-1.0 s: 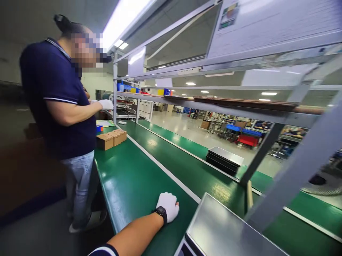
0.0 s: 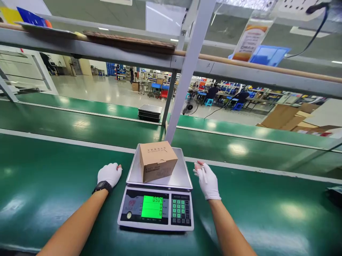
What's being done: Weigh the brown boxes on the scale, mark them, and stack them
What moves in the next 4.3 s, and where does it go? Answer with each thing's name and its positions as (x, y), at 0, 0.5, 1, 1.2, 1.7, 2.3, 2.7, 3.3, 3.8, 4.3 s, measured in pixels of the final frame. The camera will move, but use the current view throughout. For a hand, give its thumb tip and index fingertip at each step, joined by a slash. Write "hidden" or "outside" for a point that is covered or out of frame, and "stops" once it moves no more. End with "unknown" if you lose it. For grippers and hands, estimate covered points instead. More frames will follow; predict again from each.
white marker pen: (204, 173) (206, 182) (214, 156) (186, 134) (185, 125) (170, 130) (169, 131) (169, 132) (171, 130) (183, 151)
left hand: (119, 166)/(116, 172) (119, 167)/(117, 175) (128, 167)/(122, 158) (157, 156)/(143, 140) (158, 155)/(146, 140) (158, 156)/(146, 141) (158, 156)/(146, 141) (158, 156)/(146, 141) (158, 156)/(146, 141) (165, 171)/(151, 154)
right hand: (197, 168)/(197, 165) (194, 181)/(192, 186) (196, 153)/(194, 159) (169, 137)/(171, 144) (171, 122)/(168, 124) (159, 136)/(160, 143) (159, 137)/(160, 145) (160, 137)/(160, 143) (160, 137)/(161, 144) (162, 142)/(159, 144)

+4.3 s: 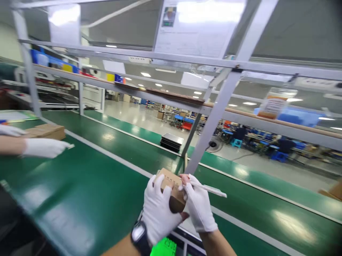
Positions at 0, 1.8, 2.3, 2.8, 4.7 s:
white marker pen: (206, 188) outside hidden hidden hidden
right hand: (186, 172)/(181, 174) outside outside unknown

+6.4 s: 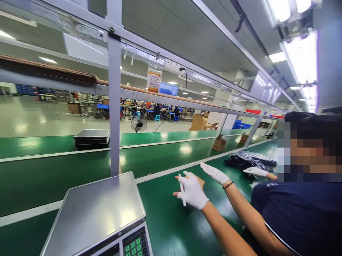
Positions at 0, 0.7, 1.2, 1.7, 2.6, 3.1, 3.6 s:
brown cardboard box: (197, 185) (136, 178) (106, 196) (106, 196) (108, 195) stops
white marker pen: (182, 192) (143, 168) (150, 200) (161, 194) (110, 158) stops
right hand: (173, 195)/(175, 179) (138, 172)/(142, 158) (147, 190)/(148, 188) (149, 195)/(150, 204) (93, 168)/(98, 177) (94, 168)/(98, 178) (97, 167)/(99, 177)

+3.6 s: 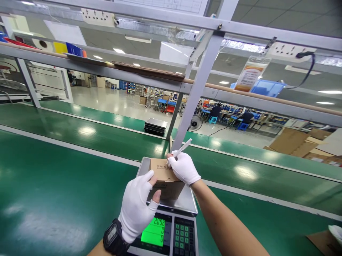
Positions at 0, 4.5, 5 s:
brown cardboard box: (166, 179) hidden (19, 154)
white marker pen: (181, 150) (211, 202) (214, 196)
right hand: (169, 154)/(169, 162) (204, 194)/(203, 203) (202, 188)/(201, 194)

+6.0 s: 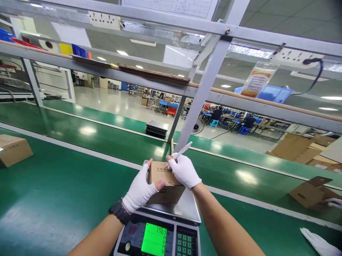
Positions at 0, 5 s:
white marker pen: (180, 154) (249, 240)
right hand: (169, 157)/(169, 165) (236, 245)/(249, 237)

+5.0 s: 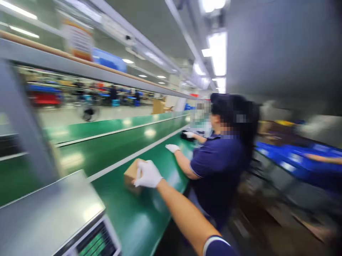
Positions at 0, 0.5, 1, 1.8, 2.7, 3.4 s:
brown cardboard box: (135, 175) (51, 193) (21, 218) (21, 218) (27, 214) (25, 215)
white marker pen: (138, 173) (73, 172) (123, 180) hidden (7, 161) (10, 160)
right hand: (133, 183)/(138, 171) (51, 184)/(61, 163) (109, 181)/(109, 185) unknown

